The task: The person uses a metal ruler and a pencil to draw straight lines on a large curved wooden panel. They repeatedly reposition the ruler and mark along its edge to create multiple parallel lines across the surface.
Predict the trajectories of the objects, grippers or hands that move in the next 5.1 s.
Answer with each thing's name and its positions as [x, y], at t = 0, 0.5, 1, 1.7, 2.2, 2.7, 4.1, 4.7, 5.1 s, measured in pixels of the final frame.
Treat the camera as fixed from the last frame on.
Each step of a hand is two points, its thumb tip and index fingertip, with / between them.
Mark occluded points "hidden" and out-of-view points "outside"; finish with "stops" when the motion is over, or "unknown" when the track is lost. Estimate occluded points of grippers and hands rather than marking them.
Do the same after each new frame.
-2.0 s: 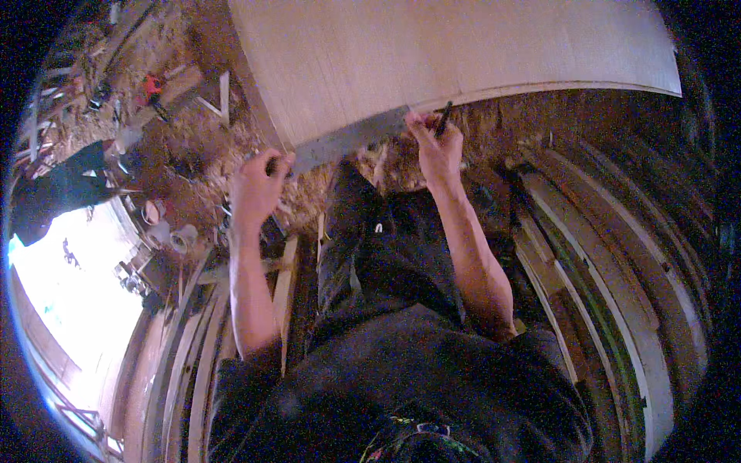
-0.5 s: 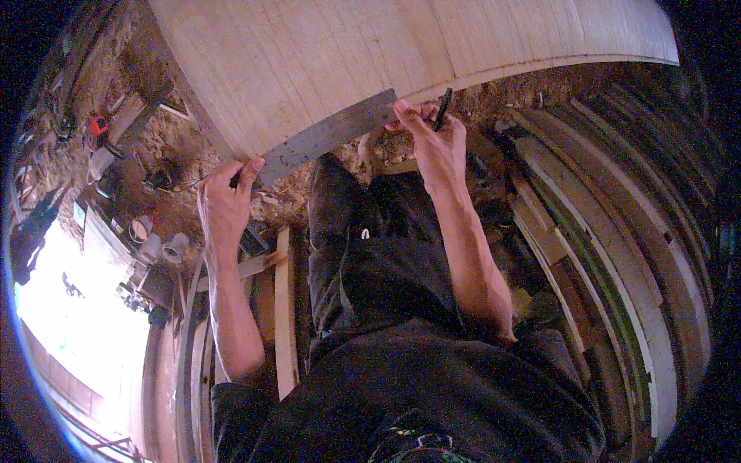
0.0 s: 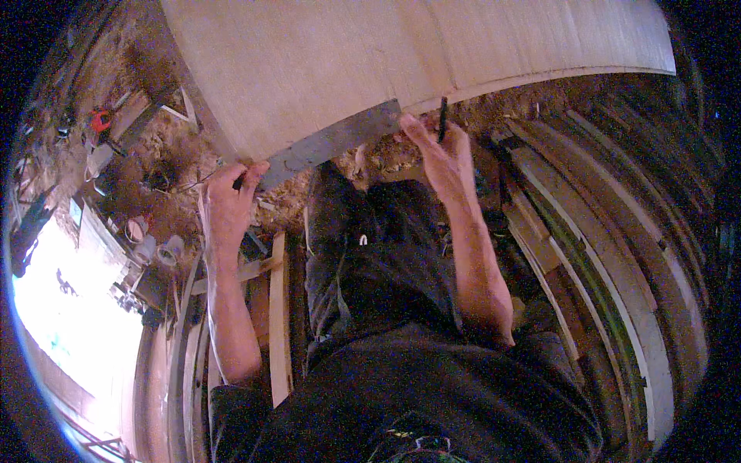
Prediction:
metal try square ruler with black handle: [328, 140] [325, 142] [322, 142] [320, 145] [321, 143] [224, 151] [336, 68] [332, 70] [330, 70]
black pen: [442, 120] [425, 80] [421, 79] [420, 80] [420, 79] [506, 132] [406, 118] stops
left hand: [264, 166]/[247, 175] [253, 167]/[250, 161] [250, 174]/[241, 166] [250, 170]/[239, 170] [248, 172]/[239, 168] [251, 207]/[244, 199] [343, 154]/[345, 81] [338, 156]/[339, 85] [337, 157]/[338, 85]
right hand: [412, 114]/[414, 133] [411, 61]/[402, 88] [366, 80]/[403, 91] [366, 79]/[404, 89] [366, 78]/[404, 86] [474, 110]/[460, 118] [375, 120]/[378, 135] [371, 120]/[377, 138] [368, 121]/[376, 140]

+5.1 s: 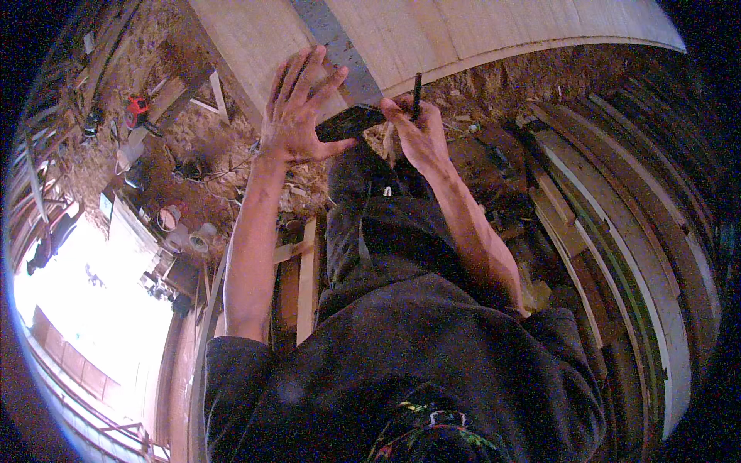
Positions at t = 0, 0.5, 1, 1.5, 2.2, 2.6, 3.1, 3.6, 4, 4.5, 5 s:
metal try square ruler with black handle: [342, 54] [346, 57] [345, 56] [342, 55] [295, 59] [270, 85] [457, 103] [438, 96] [443, 120] [433, 99] [324, 29]
black pen: [416, 98] [441, 99] [415, 73] [414, 64] [515, 133] [544, 160] [572, 104] [561, 74] [545, 96] [541, 89] [538, 119]
left hand: [354, 136]/[350, 67] [357, 136]/[351, 70] [349, 130]/[351, 69] [350, 132]/[348, 68] [314, 140]/[309, 103] [253, 171]/[252, 163] [370, 124]/[369, 130] [370, 126]/[319, 133] [373, 151]/[332, 151] [365, 125]/[321, 131] [284, 92]/[254, 113]
right hand: [382, 100]/[391, 119] [419, 93]/[412, 108] [390, 70]/[394, 68] [385, 60]/[394, 59] [484, 159]/[477, 164] [530, 152]/[521, 154] [552, 94]/[545, 91] [530, 76]/[529, 76] [521, 94]/[520, 95] [518, 86]/[517, 88] [529, 117]/[526, 119]

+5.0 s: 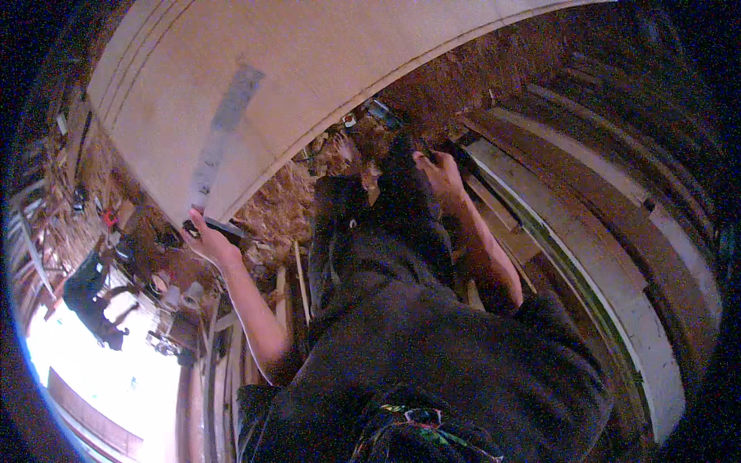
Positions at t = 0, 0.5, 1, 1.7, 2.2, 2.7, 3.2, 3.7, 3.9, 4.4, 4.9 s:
metal try square ruler with black handle: [217, 141] [180, 111] hidden hidden [187, 125] [248, 116] [276, 189] [265, 189] [263, 185] [260, 179] [260, 177]
black pen: [430, 154] hidden hidden hidden hidden [427, 145] [380, 143] [352, 128] [350, 124] [341, 125] [336, 128]
teal and silver trim router: [384, 115] [384, 115] [380, 114] [339, 86] hidden hidden hidden hidden hidden hidden hidden
left hand: [196, 208]/[188, 217] [182, 163]/[157, 180] [163, 158]/[136, 168] [181, 159]/[155, 169] [195, 167]/[166, 182] [231, 154]/[200, 166] [245, 216]/[221, 212] [243, 225]/[218, 234] [239, 218]/[215, 230] [235, 211]/[210, 223] [235, 210]/[210, 222]
right hand: [417, 156]/[419, 157] [405, 156]/[410, 156] [370, 122]/[378, 115] [342, 89]/[343, 84] [383, 149]/[390, 147] [409, 147]/[410, 143] [357, 148]/[357, 143] [325, 142]/[327, 139] [321, 140]/[326, 138] [315, 136]/[320, 139] [315, 136]/[318, 145]

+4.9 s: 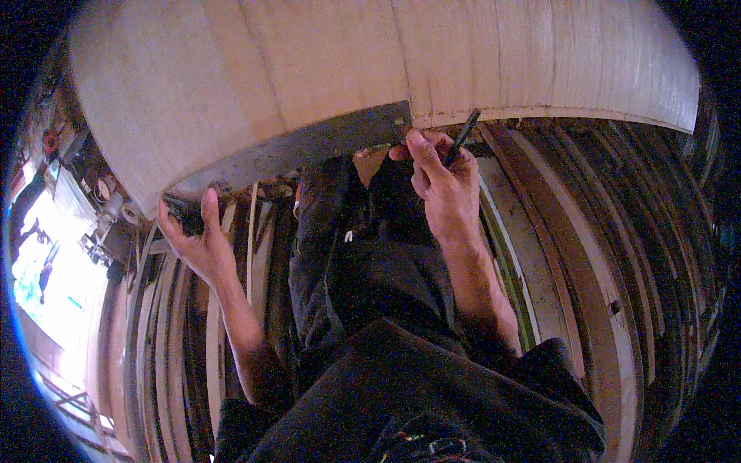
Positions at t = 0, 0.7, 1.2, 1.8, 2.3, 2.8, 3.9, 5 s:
metal try square ruler with black handle: [276, 153] [278, 149] [281, 141] [281, 134] [283, 131] [285, 132] [270, 139] [243, 87]
black pen: [459, 141] [459, 133] [456, 126] [453, 121] [451, 117] [453, 118] [501, 114] [479, 52]
left hand: [210, 189]/[164, 194] [209, 186]/[165, 192] [210, 180]/[165, 187] [211, 174]/[164, 183] [212, 170]/[165, 178] [214, 167]/[165, 179] [204, 179]/[148, 193] [194, 118]/[136, 141]
right hand: [414, 131]/[409, 144] [411, 128]/[406, 137] [413, 118]/[404, 130] [412, 113]/[403, 121] [410, 110]/[401, 117] [415, 111]/[403, 118] [453, 111]/[446, 112] [445, 36]/[441, 45]

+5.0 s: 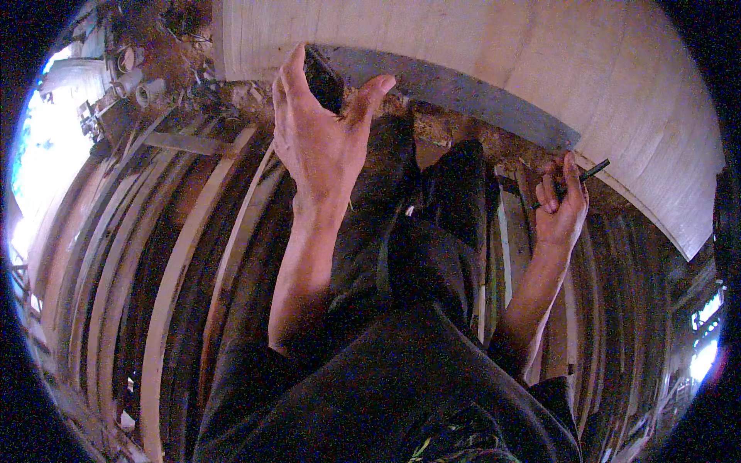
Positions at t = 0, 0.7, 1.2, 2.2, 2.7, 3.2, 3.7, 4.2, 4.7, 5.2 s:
metal try square ruler with black handle: [440, 87] [450, 94] [457, 92] [429, 99] [430, 83] [442, 77] [440, 86] [442, 84] [441, 81] outside
black pen: [581, 177] [580, 183] [598, 226] [627, 181] [604, 137] [611, 131] [603, 138] [602, 135] [602, 133] [622, 200]
left hand: [391, 81]/[296, 46] [402, 86]/[307, 54] [406, 85]/[313, 49] [352, 96]/[287, 70] [356, 73]/[288, 49] [377, 62]/[305, 35] [373, 74]/[312, 45] [380, 70]/[311, 42] [377, 70]/[311, 41] [343, 49]/[320, 45]
right hand: [572, 155]/[562, 152] [573, 160]/[565, 158] [629, 219]/[609, 203] [630, 161]/[619, 163] [573, 90]/[586, 129] [586, 92]/[598, 128] [575, 101]/[591, 134] [572, 98]/[591, 131] [576, 93]/[588, 127] [625, 172]/[609, 166]

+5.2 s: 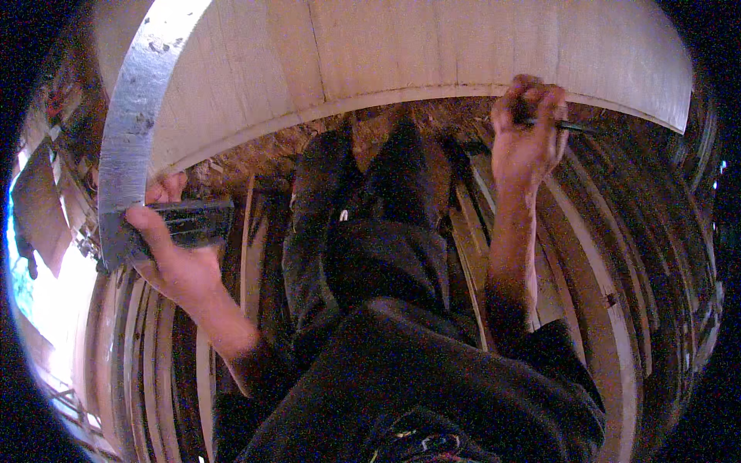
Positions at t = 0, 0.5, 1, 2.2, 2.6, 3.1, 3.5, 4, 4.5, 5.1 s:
metal try square ruler with black handle: [133, 122] [371, 75] [364, 72] [380, 74] [376, 73] [377, 72] [380, 69] [376, 60] [359, 40] [365, 39]
black pen: [553, 124] [440, 143] [424, 134] [437, 131] [432, 128] [434, 126] [439, 126] [434, 122] [423, 108] [469, 120]
left hand: [130, 205]/[143, 183] [374, 168]/[369, 124] [336, 156]/[375, 83] [351, 153]/[380, 83] [341, 149]/[376, 82] [343, 149]/[376, 79] [345, 147]/[377, 78] [343, 146]/[372, 76] [337, 137]/[358, 65] [340, 127]/[363, 60]
right hand: [541, 87]/[519, 91] [398, 148]/[393, 149] [381, 140]/[379, 143] [405, 125]/[398, 139] [395, 125]/[390, 139] [396, 122]/[393, 136] [399, 121]/[392, 132] [393, 118]/[391, 131] [385, 108]/[380, 119] [456, 99]/[439, 106]

